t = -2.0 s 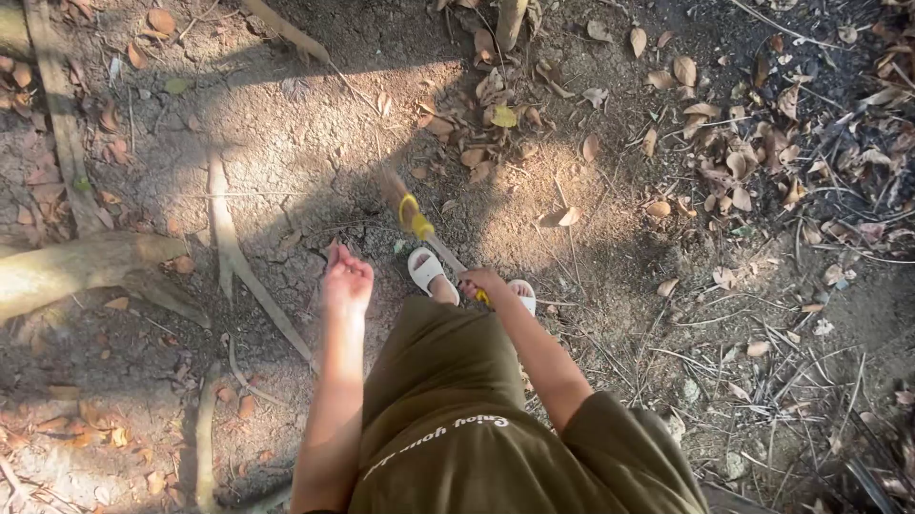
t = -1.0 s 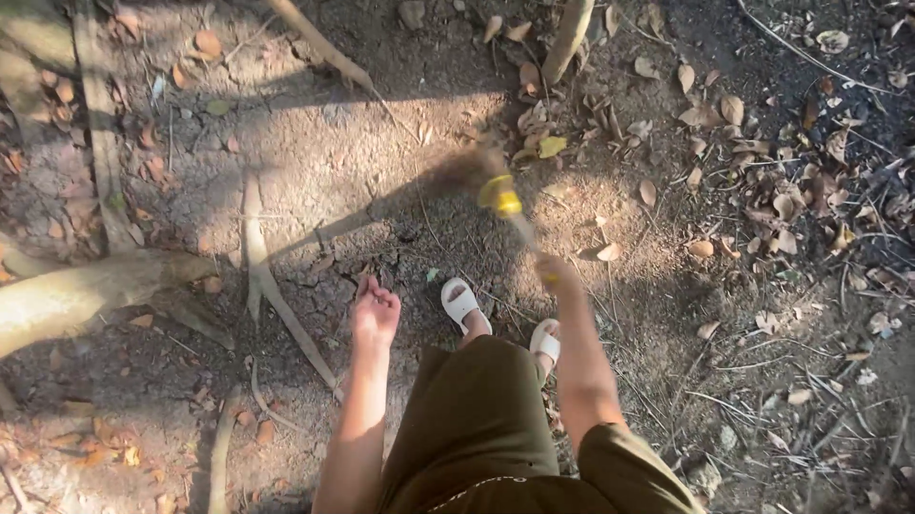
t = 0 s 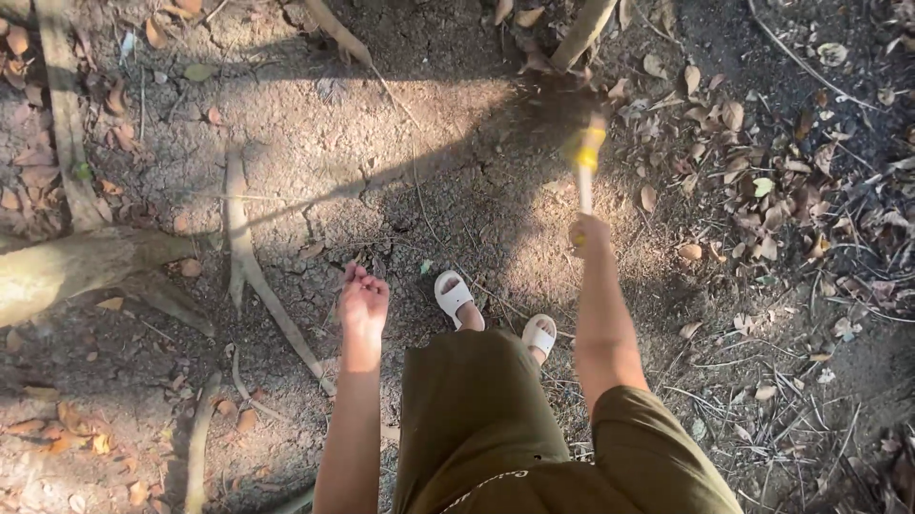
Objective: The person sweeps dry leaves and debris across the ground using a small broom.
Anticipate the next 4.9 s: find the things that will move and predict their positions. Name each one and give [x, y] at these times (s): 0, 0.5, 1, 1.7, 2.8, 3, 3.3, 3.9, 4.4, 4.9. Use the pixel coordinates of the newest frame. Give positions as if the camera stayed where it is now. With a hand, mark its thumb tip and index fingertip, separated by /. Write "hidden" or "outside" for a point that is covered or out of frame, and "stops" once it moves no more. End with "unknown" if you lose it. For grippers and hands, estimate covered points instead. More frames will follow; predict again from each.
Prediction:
small broom with white and yellow handle: [586, 160] [532, 236] [678, 291] [835, 375] outside [829, 193] [877, 172] [825, 88] outside outside
left hand: [354, 269]/[349, 264] [425, 278]/[418, 270] [439, 350]/[437, 347] [551, 388]/[545, 377] [730, 201]/[732, 190] [752, 192]/[750, 181] [757, 172]/[757, 162] [747, 156]/[746, 144] [727, 144]/[731, 134] [720, 90]/[722, 82]
right hand: [581, 224]/[574, 224] [557, 316]/[558, 309] [637, 344]/[634, 347] [761, 412]/[765, 411] [869, 296]/[882, 286] [829, 272]/[810, 271] [906, 227]/[881, 226] [848, 170]/[830, 161] [893, 123]/[887, 118] [795, 47]/[785, 41]

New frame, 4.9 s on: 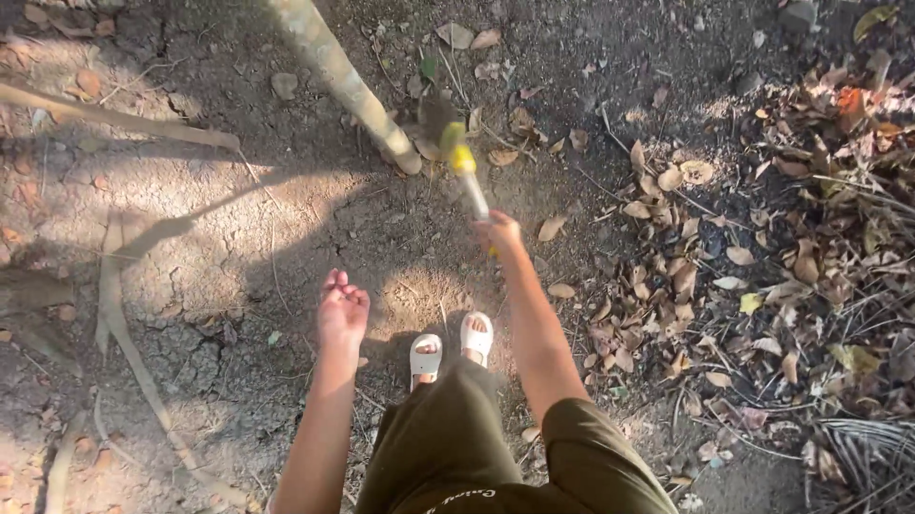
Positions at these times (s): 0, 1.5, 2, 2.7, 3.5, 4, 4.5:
small broom with white and yellow handle: [463, 163] [422, 157] [567, 177] [590, 254] [317, 204] [297, 200] [387, 278]
left hand: [336, 279]/[331, 274] [312, 169]/[308, 160] [319, 189]/[315, 178] [270, 280]/[263, 270] [201, 308]/[194, 301] [157, 307]/[150, 300] [201, 311]/[196, 302]
right hand: [483, 224]/[485, 214] [441, 233]/[453, 224] [507, 265]/[523, 259] [532, 324]/[538, 326] [337, 262]/[336, 265] [286, 255]/[288, 255] [353, 354]/[368, 344]

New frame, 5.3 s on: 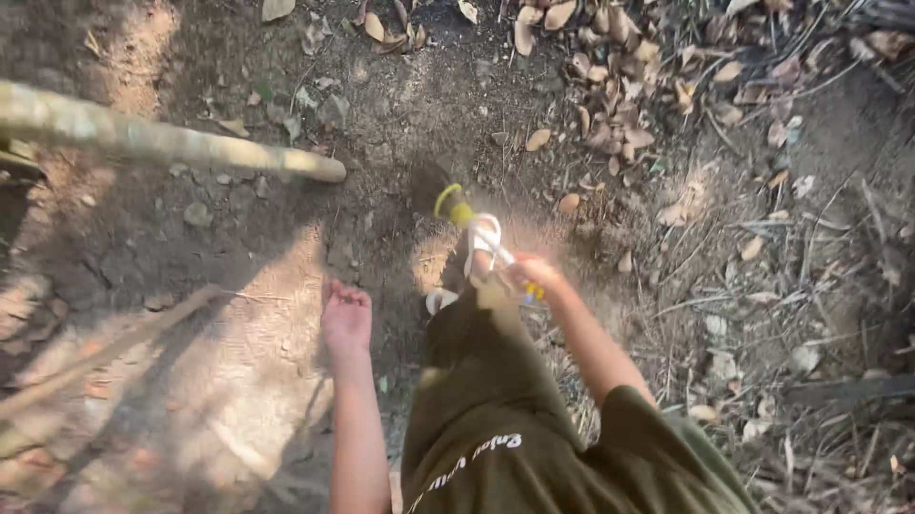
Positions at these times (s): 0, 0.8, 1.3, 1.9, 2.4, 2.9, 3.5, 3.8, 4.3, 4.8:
small broom with white and yellow handle: [462, 214] [650, 181] [644, 58] outside [731, 314] [809, 286] [883, 184] [828, 331] outside [890, 269]
left hand: [333, 285]/[325, 276] [464, 96]/[468, 82] outside outside [836, 34]/[843, 25] [831, 53]/[842, 43] [810, 58]/[820, 49] [864, 58]/[864, 48] outside outside
right hand: [514, 261]/[510, 253] [609, 258]/[628, 250] [585, 125]/[586, 126] [677, 87]/[697, 84] [692, 268]/[693, 278] [721, 308]/[741, 313] [796, 261]/[809, 260] [766, 302]/[777, 308] [839, 200]/[856, 194] [835, 253]/[831, 260]

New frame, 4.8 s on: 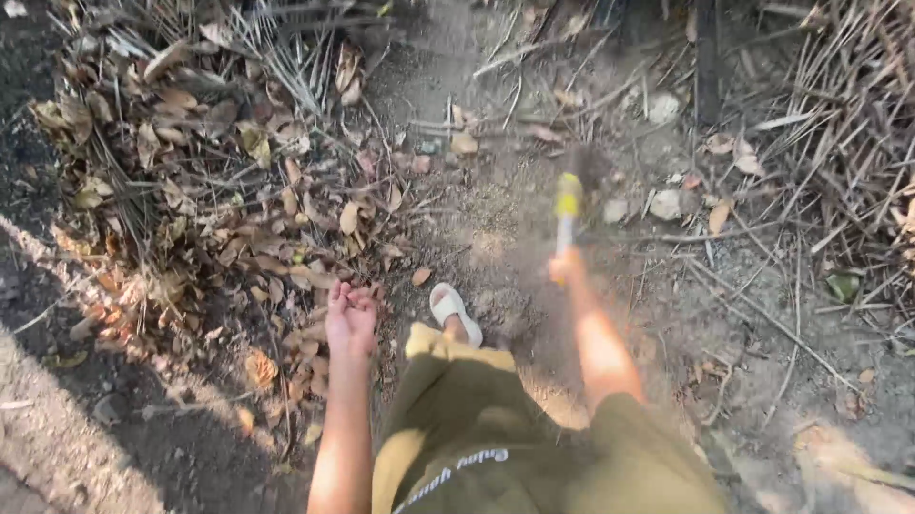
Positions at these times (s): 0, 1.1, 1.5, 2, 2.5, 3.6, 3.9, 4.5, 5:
small broom with white and yellow handle: [568, 207] [497, 142] [545, 73] [449, 101] [248, 170] [254, 133] [382, 310] [268, 257] [356, 413]
left hand: [338, 292]/[336, 281] [423, 191]/[415, 184] [412, 244]/[402, 237] [401, 304]/[391, 302] [394, 349]/[384, 350] [423, 401]/[414, 406] [406, 394]/[399, 399] [438, 496]/[435, 496] outside
right hand: [547, 263]/[553, 258] [582, 178]/[568, 159] [557, 130]/[555, 118] [497, 163]/[493, 149] [331, 188]/[331, 187] [362, 155]/[353, 140] [436, 270]/[436, 271] [355, 274]/[340, 262] [391, 380]/[392, 381]

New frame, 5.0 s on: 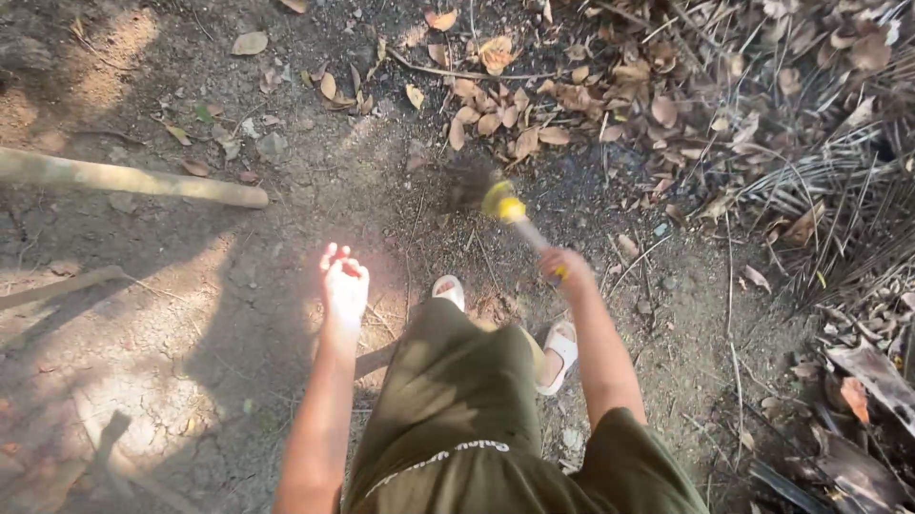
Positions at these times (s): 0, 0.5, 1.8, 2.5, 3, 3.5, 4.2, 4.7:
small broom with white and yellow handle: [512, 211] [515, 134] [340, 91] [162, 73] [154, 99] [168, 100] [144, 54] [120, 92]
left hand: [339, 259]/[331, 247] [314, 212]/[307, 204] [204, 145]/[200, 143] [70, 194]/[60, 192] [31, 197]/[19, 191] [58, 180]/[48, 176] [85, 189]/[72, 189] [44, 179]/[39, 176]
right hand: [543, 259]/[538, 257] [501, 226]/[505, 223] [386, 129]/[386, 139] [223, 140]/[225, 119] [209, 106]/[218, 108] [227, 153]/[232, 131] [201, 133]/[209, 113] [182, 104]/[185, 108]

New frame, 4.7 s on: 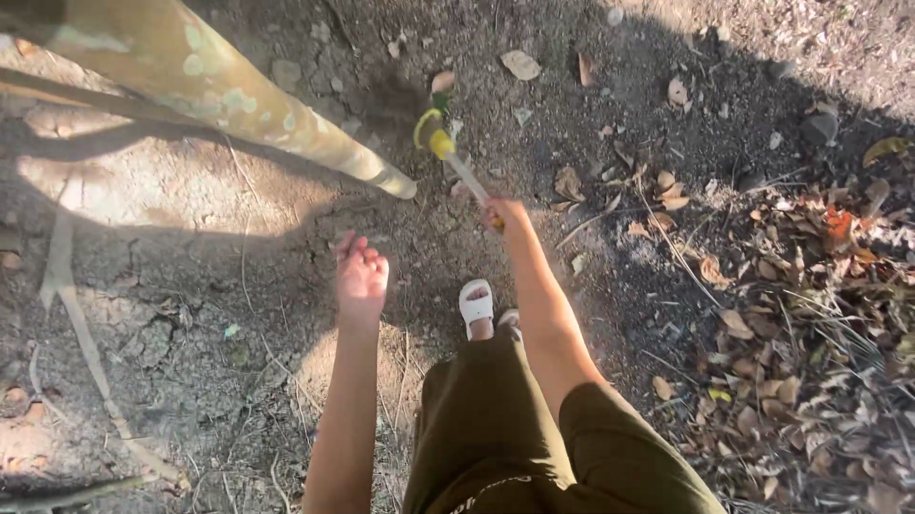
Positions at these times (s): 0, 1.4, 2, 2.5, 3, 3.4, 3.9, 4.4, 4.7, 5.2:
small broom with white and yellow handle: [443, 146] [656, 211] [696, 356] [492, 277] [636, 308] [669, 380] [750, 283] [712, 173] [827, 348] [826, 106]
left hand: [353, 250]/[348, 239] [527, 194]/[524, 184] [423, 242]/[425, 228] [401, 240]/[404, 227] [455, 251]/[458, 239] [544, 243]/[549, 231] [631, 174]/[639, 157] [666, 39]/[675, 31] [731, 32]/[737, 24] [786, 20]/[794, 12]
right hand: [483, 207]/[481, 208] [609, 283]/[609, 286] [617, 360]/[626, 365] [508, 343]/[502, 338] [554, 365]/[567, 360] [641, 409]/[634, 411] [660, 312]/[654, 315] [668, 226]/[658, 228] [754, 328]/[752, 331] [767, 147]/[760, 149]

